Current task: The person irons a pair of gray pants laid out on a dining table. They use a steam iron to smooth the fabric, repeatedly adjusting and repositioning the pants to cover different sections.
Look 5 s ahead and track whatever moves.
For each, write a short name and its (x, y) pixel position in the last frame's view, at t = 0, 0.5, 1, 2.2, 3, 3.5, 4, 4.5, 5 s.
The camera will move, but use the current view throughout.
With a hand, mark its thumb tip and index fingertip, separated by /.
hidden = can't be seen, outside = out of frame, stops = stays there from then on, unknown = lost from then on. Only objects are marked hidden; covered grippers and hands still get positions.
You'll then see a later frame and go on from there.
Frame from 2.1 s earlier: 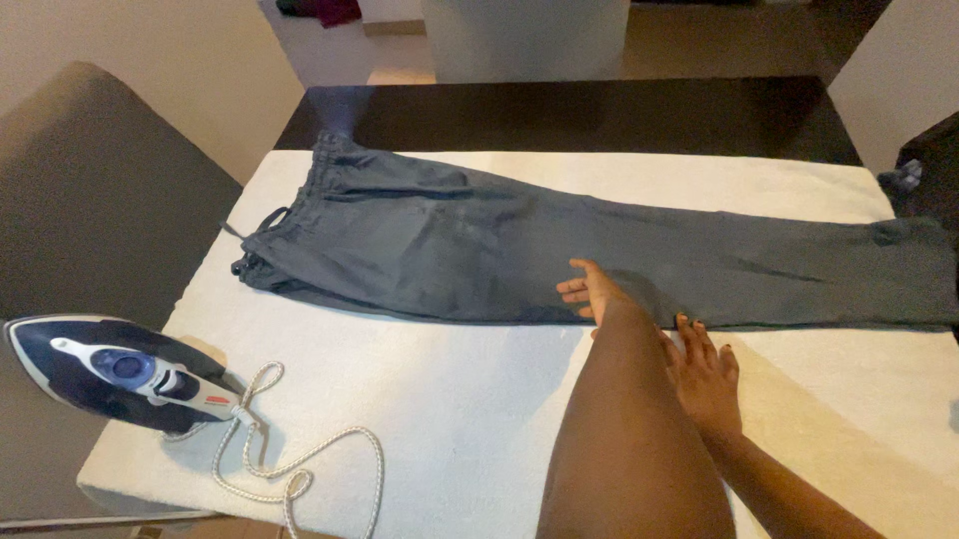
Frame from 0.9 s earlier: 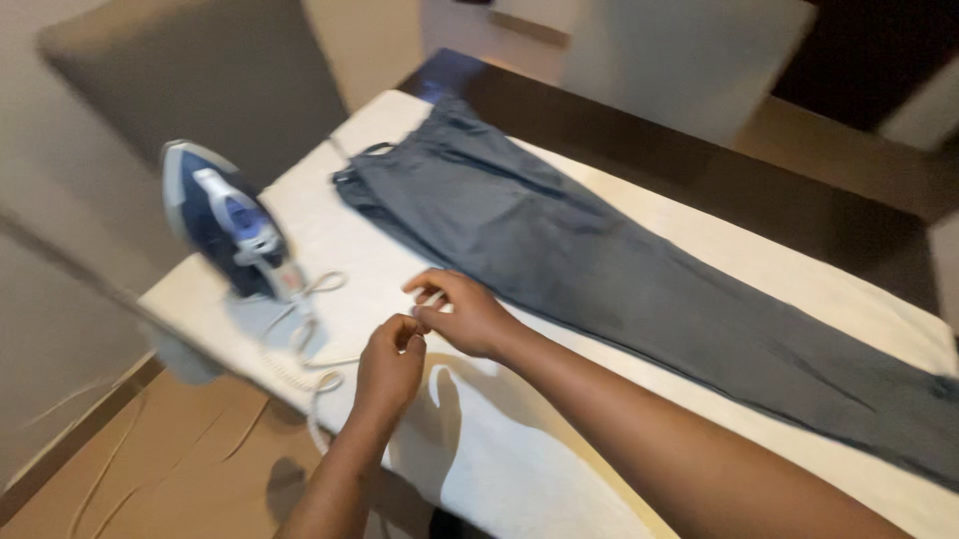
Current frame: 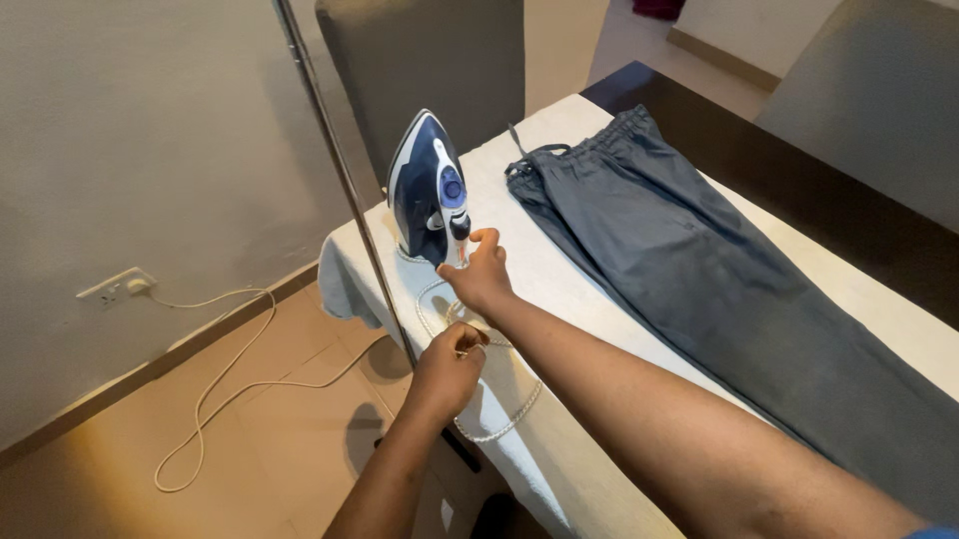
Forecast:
blue and white steam iron: (432, 195) (442, 189) (568, 330) (594, 340) (594, 353) (666, 394) outside outside outside
gray drawstring pants: (734, 307) (734, 307) (734, 307) (734, 307) (734, 307) (734, 307) (734, 307) (781, 327) (707, 290)
left hand: (479, 350)/(481, 342) (472, 336)/(479, 328) (476, 324)/(483, 323) (500, 316)/(503, 314) (519, 263)/(523, 261) (550, 256)/(551, 256) (773, 434)/(799, 409) (834, 438)/(832, 433) (685, 129)/(678, 121)
right hand: (438, 270)/(474, 239) (454, 226)/(463, 217) (545, 289)/(562, 307) (569, 306)/(581, 308) (578, 331)/(587, 323) (641, 372)/(655, 366) outside outside outside

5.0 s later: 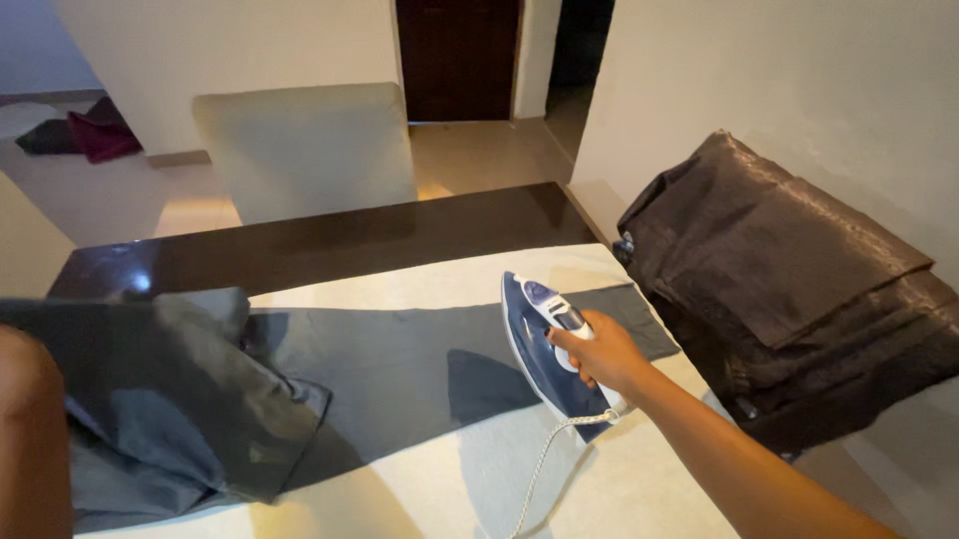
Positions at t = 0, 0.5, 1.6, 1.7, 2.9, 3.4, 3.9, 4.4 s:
blue and white steam iron: (560, 352) (504, 381) (546, 310) (539, 314) (579, 453) (564, 408) (579, 378) (518, 386)
left hand: (90, 330)/(76, 327) (402, 384)/(395, 347) (411, 390)/(411, 375) (411, 390)/(411, 375) (395, 443)/(394, 443) (395, 441)/(398, 440) (387, 440)/(391, 441) (424, 399)/(425, 372)
right hand: (549, 335)/(562, 344) (487, 347)/(502, 355) (548, 321)/(552, 290) (542, 321)/(546, 293) (579, 471)/(575, 417) (550, 379)/(561, 384) (557, 340)/(580, 356) (504, 350)/(531, 346)

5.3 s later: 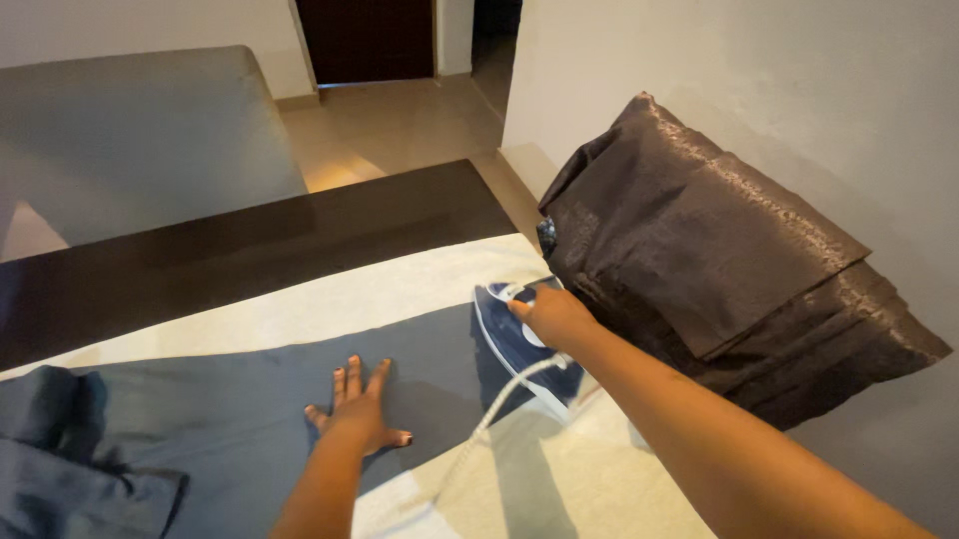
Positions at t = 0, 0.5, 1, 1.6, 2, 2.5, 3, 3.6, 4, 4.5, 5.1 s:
blue and white steam iron: (529, 341) (563, 349) (587, 368) (604, 364) (600, 344) (622, 328) (629, 347) (583, 318) (545, 334) (581, 336) (544, 361)
gray drawstring pants: (187, 442) (187, 442) (187, 442) (187, 442) (187, 442) (419, 335) (428, 335) (232, 419) stops
left hand: (410, 445)/(383, 361) (405, 446)/(382, 358) (407, 442)/(392, 352) (487, 391)/(475, 334) (524, 343)/(515, 299) (543, 291)/(539, 283) (542, 282)/(540, 280) (469, 323)/(473, 309) (447, 340)/(443, 304) (454, 341)/(444, 304) (396, 368)/(384, 332)
right hand: (513, 309)/(540, 303) (545, 314)/(573, 304) (567, 324)/(595, 320) (590, 324)/(617, 321) (580, 299)/(609, 294) (611, 291)/(633, 307) (613, 311)/(638, 324) (566, 281)/(593, 278) (532, 303)/(561, 298) (563, 296)/(588, 287) (528, 348)/(533, 322)

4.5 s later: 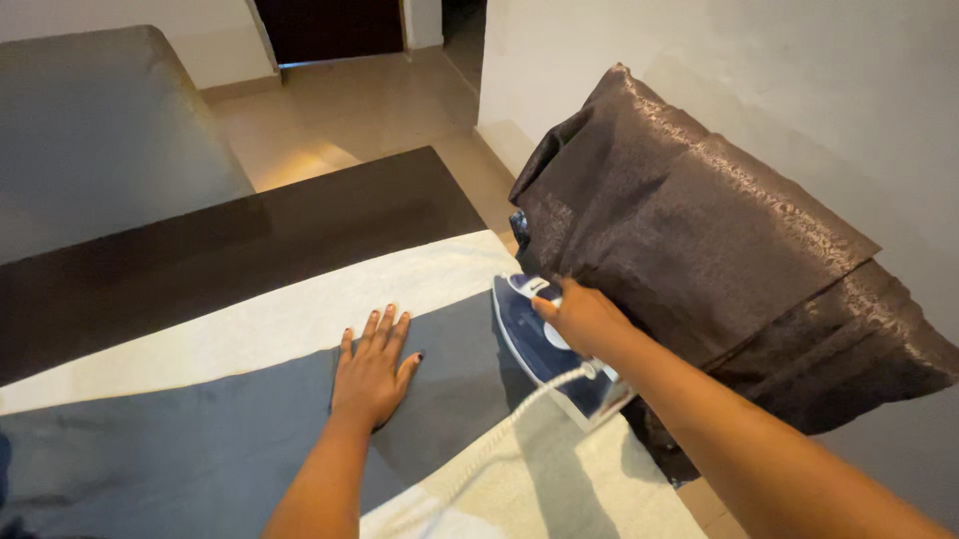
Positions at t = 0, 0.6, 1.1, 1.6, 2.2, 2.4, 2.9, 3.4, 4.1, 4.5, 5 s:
blue and white steam iron: (556, 344) (514, 378) (467, 354) (566, 365) (524, 358) (498, 345) (526, 343) (568, 359) (573, 344) (541, 365) (435, 420)
left hand: (418, 354)/(406, 312) (353, 388)/(338, 349) (332, 414)/(314, 372) (334, 399)/(315, 364) (404, 385)/(371, 331) (404, 387)/(371, 332) (401, 390)/(370, 334) (402, 380)/(381, 319) (404, 374)/(414, 319) (401, 383)/(399, 330) (259, 489)/(238, 440)
right hand: (536, 302)/(564, 288) (495, 367)/(502, 332) (443, 327)/(472, 307) (543, 327)/(575, 316) (497, 332)/(517, 307) (476, 321)/(500, 293) (502, 308)/(534, 294) (548, 318)/(579, 304) (549, 302)/(580, 301) (528, 349)/(535, 315) (424, 421)/(421, 373)

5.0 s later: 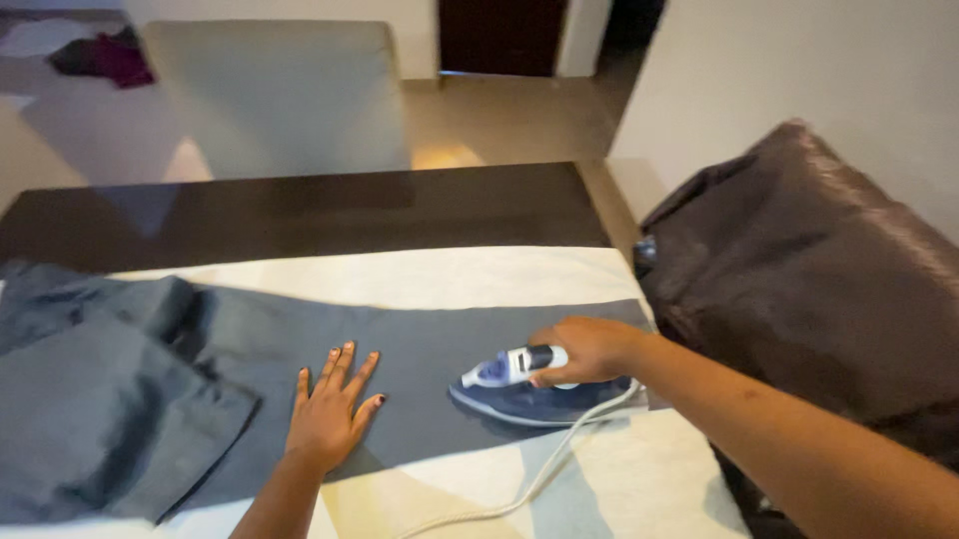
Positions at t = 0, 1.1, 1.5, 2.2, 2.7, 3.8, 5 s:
blue and white steam iron: (542, 386) (600, 412) (570, 425) (327, 474) (231, 469) (164, 478) outside
gray drawstring pants: (247, 389) (247, 389) (247, 389) (249, 384) (242, 370) (231, 370) (165, 366)
left hand: (381, 398)/(374, 354) (327, 485)/(337, 474) (298, 495)/(315, 480) (135, 454)/(73, 481) (117, 333)/(119, 333) outside outside
right hand: (536, 382)/(537, 345) (593, 413)/(595, 368) (562, 431)/(557, 380) (291, 478)/(317, 421) (192, 475)/(238, 427) (107, 488)/(165, 426) outside

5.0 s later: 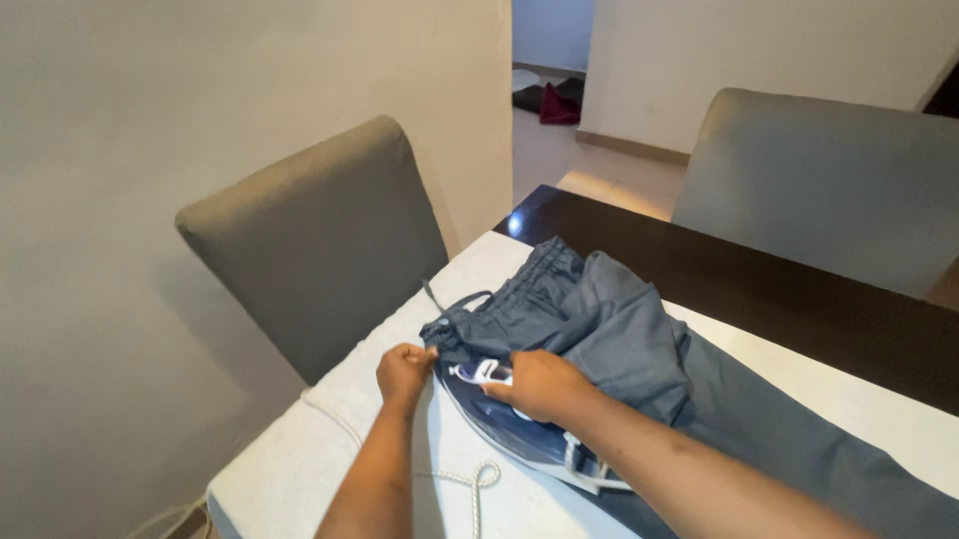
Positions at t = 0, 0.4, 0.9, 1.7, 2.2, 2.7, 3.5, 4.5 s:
blue and white steam iron: (517, 413) (496, 403) (532, 435) (575, 452) (577, 441) (573, 443) (519, 421) (508, 418)
left hand: (431, 351)/(425, 362) (400, 370)/(405, 368) (427, 400)/(424, 368) (439, 371)/(429, 375) (461, 362)/(452, 363) (446, 361)/(436, 369) (441, 363)/(424, 373) (424, 361)/(430, 370)
right hand: (487, 391)/(521, 372) (455, 378)/(495, 369) (498, 408)/(537, 391) (548, 430)/(578, 409) (544, 420)/(577, 405) (545, 420)/(573, 394) (490, 398)/(527, 367) (477, 401)/(519, 383)

